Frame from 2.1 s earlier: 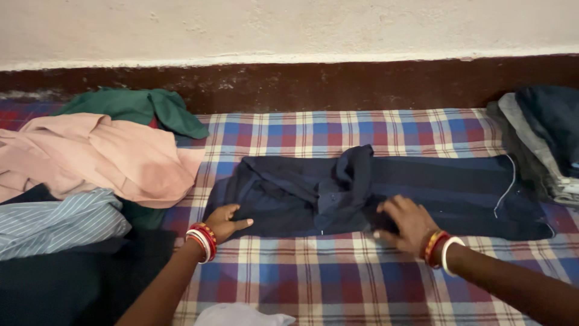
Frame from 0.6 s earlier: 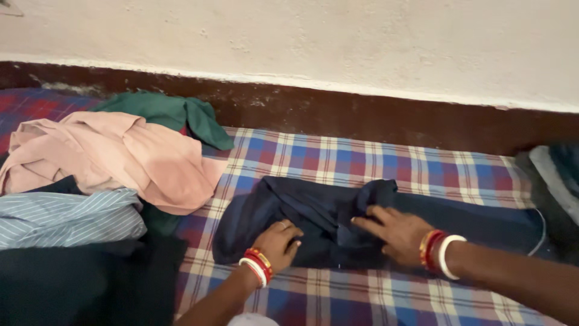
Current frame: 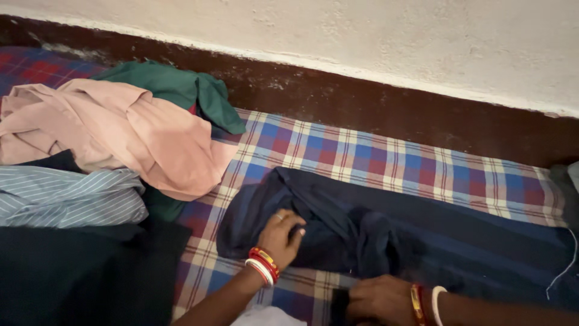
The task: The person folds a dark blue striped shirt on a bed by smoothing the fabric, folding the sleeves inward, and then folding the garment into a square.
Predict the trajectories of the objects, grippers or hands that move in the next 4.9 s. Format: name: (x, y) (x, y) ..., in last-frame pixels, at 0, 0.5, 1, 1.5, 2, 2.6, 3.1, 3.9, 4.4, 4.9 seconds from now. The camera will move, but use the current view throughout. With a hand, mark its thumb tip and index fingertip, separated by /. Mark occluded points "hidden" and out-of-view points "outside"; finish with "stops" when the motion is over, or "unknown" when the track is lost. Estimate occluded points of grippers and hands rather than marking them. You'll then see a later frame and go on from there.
dark blue striped shirt: (389, 243) (385, 233) (383, 235) (385, 234) (384, 237) (379, 234) (377, 232) (377, 233) (380, 232) (386, 229)
left hand: (302, 233)/(302, 220) (303, 217)/(296, 198) (319, 237)/(324, 235) (278, 240)/(276, 236) (267, 238)/(261, 232) (257, 197)/(252, 195) (284, 265)/(282, 242) (291, 249)/(286, 226) (288, 242)/(280, 218) (307, 227)/(302, 188)
right hand: outside/(354, 318) (331, 226)/(329, 190) (328, 214)/(320, 195) (334, 220)/(330, 201) (327, 229)/(321, 212) (321, 226)/(307, 217) (313, 210)/(299, 203) (314, 228)/(300, 216) (362, 256)/(351, 225) (462, 148)/(453, 147)

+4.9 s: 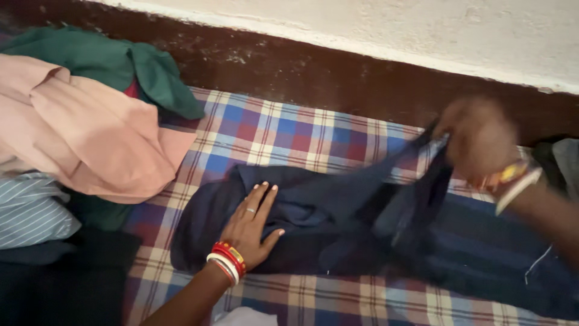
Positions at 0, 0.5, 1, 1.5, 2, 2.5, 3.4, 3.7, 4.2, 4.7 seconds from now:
dark blue striped shirt: (371, 226) (369, 222) (368, 217) (369, 215) (367, 215) (367, 215) (366, 217) (369, 217) (370, 211) (381, 231)
left hand: (281, 229)/(272, 185) (281, 230)/(267, 184) (278, 212)/(254, 172) (254, 183)/(248, 160) (255, 239)/(243, 216) (249, 287)/(249, 273) (234, 236)/(241, 248) (237, 244)/(249, 253) (239, 240)/(238, 253) (245, 281)/(231, 288)
right hand: (453, 128)/(442, 127) (356, 217)/(337, 191) (358, 194)/(344, 174) (397, 169)/(398, 144) (366, 221)/(363, 213) (358, 114)/(349, 106) (442, 232)/(442, 203) (496, 183)/(495, 183) (441, 230)/(439, 209) (474, 306)/(470, 292)

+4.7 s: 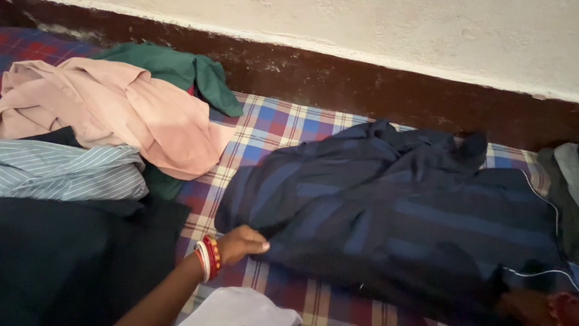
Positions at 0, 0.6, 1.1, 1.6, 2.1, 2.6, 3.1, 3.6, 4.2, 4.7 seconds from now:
dark blue striped shirt: (385, 216) (385, 219) (375, 209) (370, 201) (369, 204) (376, 209) (369, 213) (372, 202) stops
left hand: (266, 247)/(253, 253) (263, 255)/(250, 258) (264, 256)/(260, 236) (250, 241)/(243, 225) (279, 242)/(275, 205) (295, 227)/(287, 196) (357, 214)/(358, 209) (362, 187)/(360, 183) (361, 182)/(361, 178) (362, 185)/(364, 176)
right hand: (466, 288)/(464, 280) (381, 234)/(370, 211) (338, 176)/(341, 171) (302, 155)/(297, 145) (315, 213)/(300, 194) (418, 255)/(409, 235) (490, 281)/(487, 270) (480, 270)/(485, 248) (507, 306)/(497, 273) (524, 249)/(547, 234)

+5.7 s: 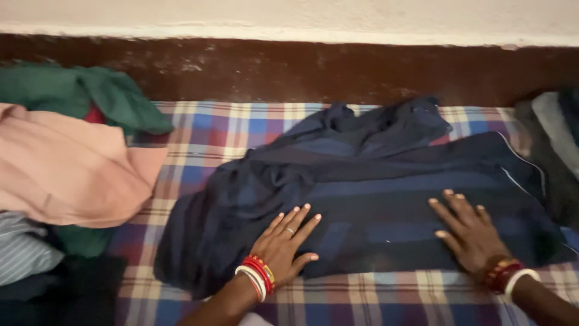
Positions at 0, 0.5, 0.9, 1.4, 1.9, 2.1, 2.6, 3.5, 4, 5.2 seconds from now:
dark blue striped shirt: (357, 201) (338, 208) (335, 204) (349, 214) (345, 218) (349, 222) (341, 217) (368, 213) (365, 205) (344, 225)
left hand: (316, 257)/(317, 214) (275, 247)/(262, 205) (276, 244)/(263, 203) (276, 243)/(261, 208) (261, 231)/(245, 207) (259, 224)/(252, 216) (248, 245)/(250, 238) (345, 179)/(355, 150) (325, 150)/(315, 119) (292, 257)/(307, 242)
right hand: (439, 232)/(434, 197) (395, 186)/(387, 157) (393, 121)/(393, 115) (466, 167)/(492, 121) (568, 196)/(547, 163) outside (575, 230)/(559, 197) (475, 174)/(470, 155) (465, 172)/(465, 158) (555, 239)/(555, 221)

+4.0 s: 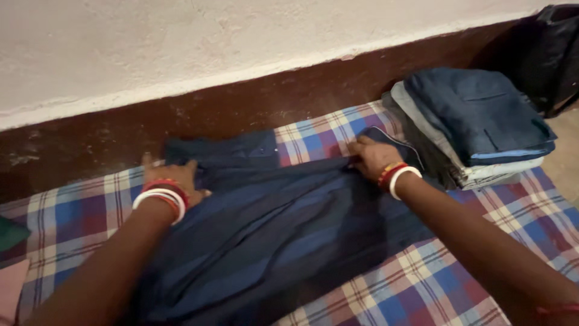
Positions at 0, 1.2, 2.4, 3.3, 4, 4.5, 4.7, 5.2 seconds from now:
dark blue striped shirt: (271, 231) (258, 260) (257, 268) (245, 274) (242, 274) (234, 277) (231, 279) (242, 273)
left hand: (209, 191)/(191, 160) (213, 317)/(228, 292) (250, 316)/(243, 257) (131, 305)/(120, 308) (124, 318)/(105, 319) (108, 303)/(89, 311) (111, 313)/(74, 302) outside/(136, 266)
right hand: (354, 164)/(351, 151) (440, 202)/(434, 186) (278, 271)/(248, 241) (265, 268)/(235, 245) (263, 270)/(234, 248) (263, 269)/(235, 247) (258, 271)/(232, 248) (204, 287)/(179, 260)

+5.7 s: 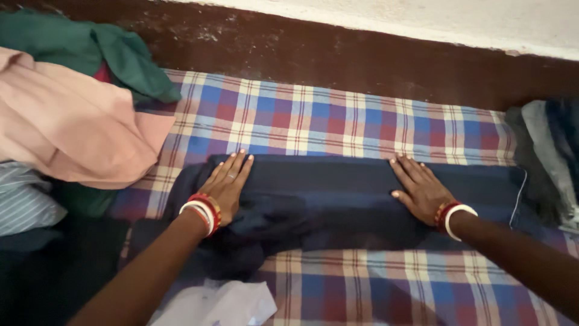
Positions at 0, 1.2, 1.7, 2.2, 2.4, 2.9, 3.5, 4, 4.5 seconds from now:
dark blue striped shirt: (344, 205) (357, 220) (366, 210) (362, 214) (364, 211) (355, 218) (355, 208) (357, 218) (358, 204)
left hand: (232, 196)/(250, 156) (277, 212)/(279, 217) (264, 217)/(272, 205) (272, 196)/(262, 209) (271, 188)/(262, 203) (284, 212)/(275, 203) (274, 171)/(264, 184) (342, 242)/(336, 221) (314, 244)/(325, 236)
right hand: (392, 191)/(392, 159) outside (394, 170)/(394, 163) (461, 165)/(453, 170) (478, 166)/(467, 193) (438, 219)/(423, 195) (450, 156)/(447, 151) (453, 254)/(459, 208) (540, 142)/(534, 138)

